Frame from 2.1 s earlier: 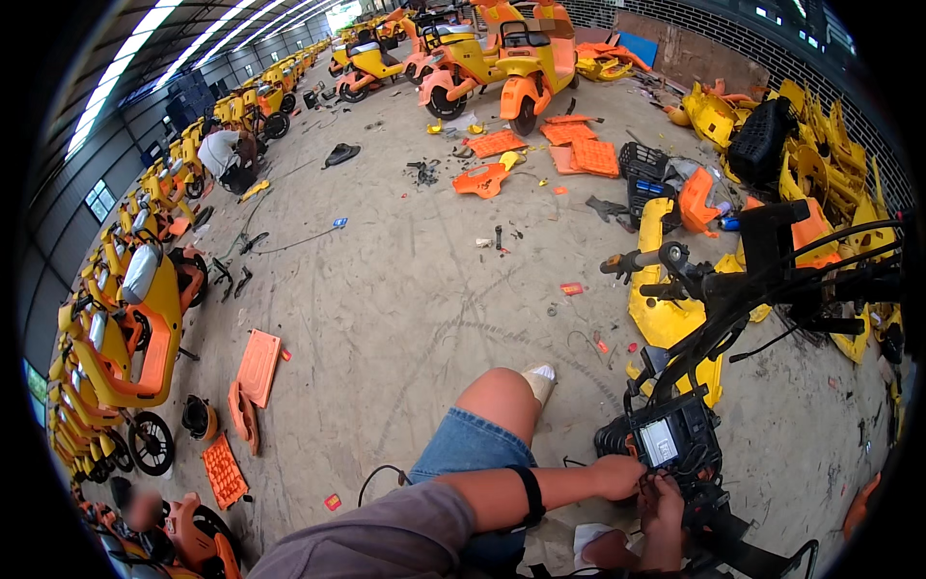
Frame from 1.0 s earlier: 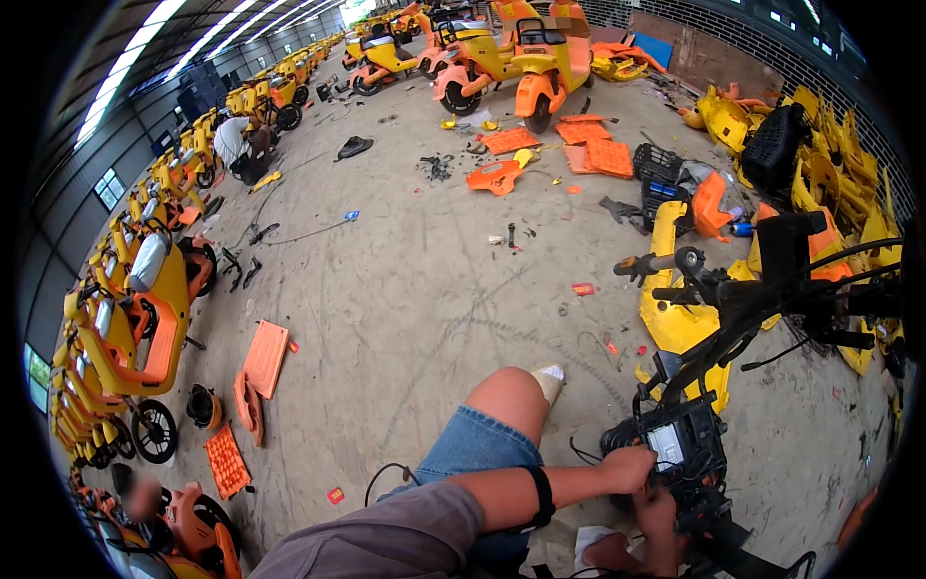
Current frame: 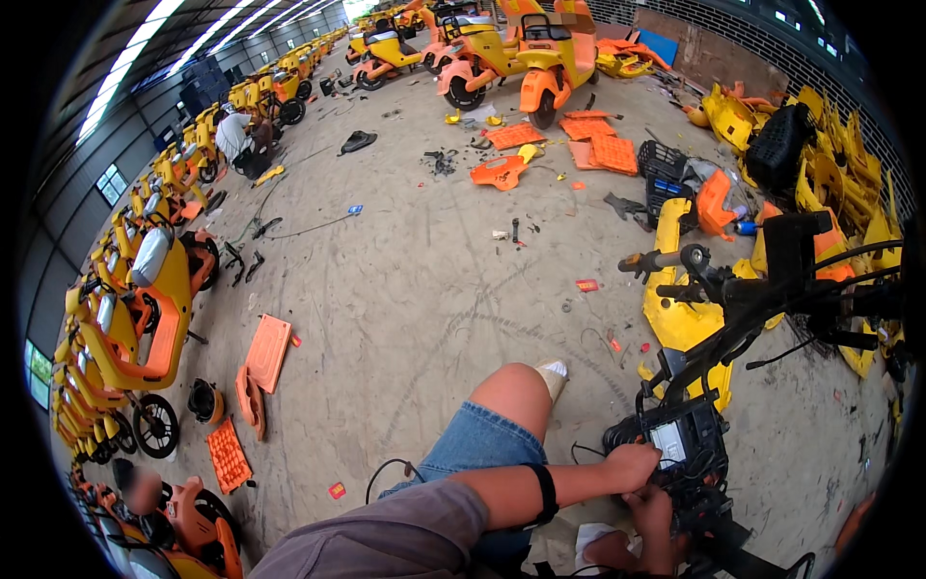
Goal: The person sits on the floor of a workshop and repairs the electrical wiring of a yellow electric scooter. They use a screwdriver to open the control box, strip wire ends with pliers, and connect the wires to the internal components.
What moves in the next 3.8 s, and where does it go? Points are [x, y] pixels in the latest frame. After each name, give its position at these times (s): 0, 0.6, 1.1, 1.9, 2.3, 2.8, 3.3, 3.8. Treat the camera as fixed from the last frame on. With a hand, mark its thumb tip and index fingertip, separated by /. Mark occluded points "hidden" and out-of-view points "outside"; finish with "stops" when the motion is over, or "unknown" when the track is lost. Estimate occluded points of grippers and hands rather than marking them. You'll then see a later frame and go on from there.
right hand: [627, 500]/[637, 501] [624, 503]/[629, 489] [617, 495]/[624, 483] [612, 502]/[616, 481] [607, 516]/[608, 497] [603, 515]/[607, 499] [598, 518]/[605, 497] [644, 498]/[660, 483]

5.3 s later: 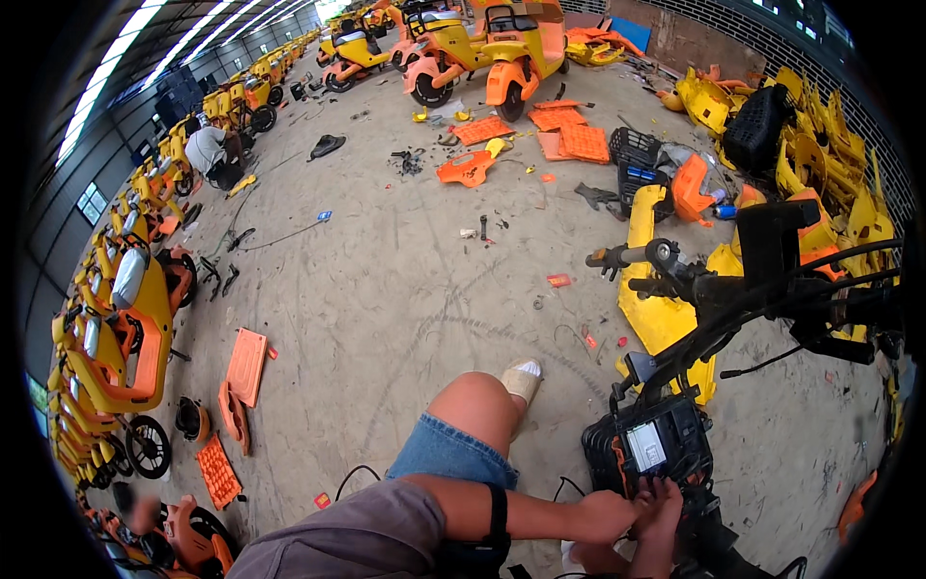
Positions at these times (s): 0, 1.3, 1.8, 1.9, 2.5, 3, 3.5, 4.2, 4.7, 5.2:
thin black cable with connectors: [569, 485] [627, 506] [621, 514] [622, 514] [624, 513] [622, 494] [622, 450] [629, 501] [624, 503] [621, 531]
left hand: [621, 525]/[634, 506] [619, 525]/[614, 517] [618, 520]/[608, 516] [619, 520]/[608, 516] [615, 520]/[610, 516] [614, 502]/[606, 499] [626, 453]/[623, 449] [635, 505]/[636, 500] [625, 508]/[633, 501] [596, 540]/[600, 537]
right hand: [670, 479]/[656, 478] [667, 489]/[653, 487] [660, 489]/[649, 486] [652, 490]/[647, 485] [648, 492]/[646, 484] [649, 479]/[638, 480] [675, 473]/[688, 468] [611, 491]/[641, 468] [595, 517]/[601, 497] [654, 483]/[662, 480]

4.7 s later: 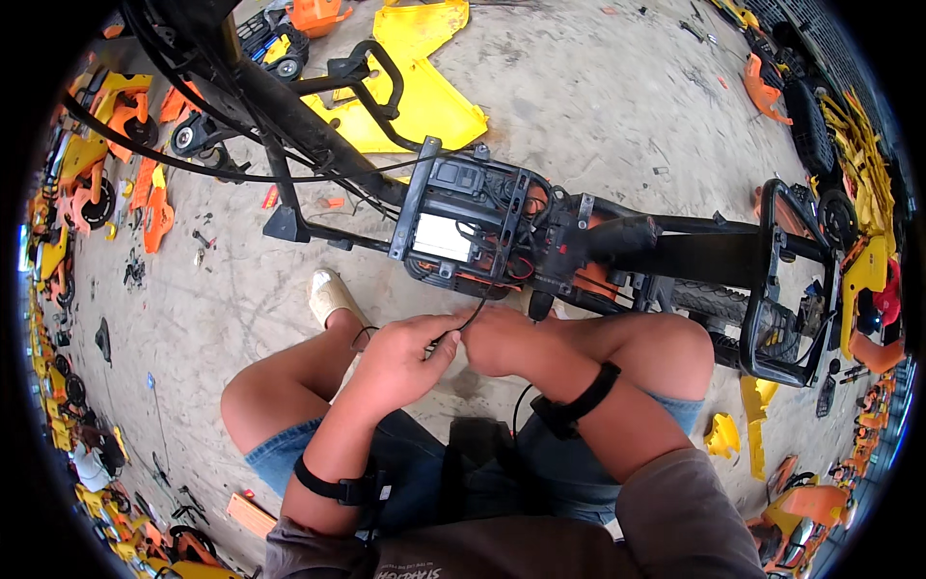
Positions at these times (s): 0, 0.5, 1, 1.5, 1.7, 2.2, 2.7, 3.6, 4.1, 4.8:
thin black cable with connectors: [469, 318] [512, 335] [435, 313] [476, 365] [468, 357] [454, 355] [460, 356] [461, 350] [449, 380] [362, 348]
left hand: [456, 340]/[459, 321] [489, 376]/[494, 365] [420, 341]/[418, 329] [472, 386]/[464, 380] [462, 376]/[463, 364] [449, 371]/[454, 357] [451, 376]/[440, 376] [443, 371]/[445, 370] [429, 392]/[431, 391] [383, 355]/[353, 287]
right hand: [470, 352]/[458, 325] [490, 258]/[498, 244] [508, 242]/[505, 254] [470, 289]/[462, 290] [473, 282]/[466, 283] [466, 290]/[458, 288] [461, 281]/[451, 289] [474, 286]/[464, 285] [469, 308]/[449, 306] [457, 350]/[433, 329]

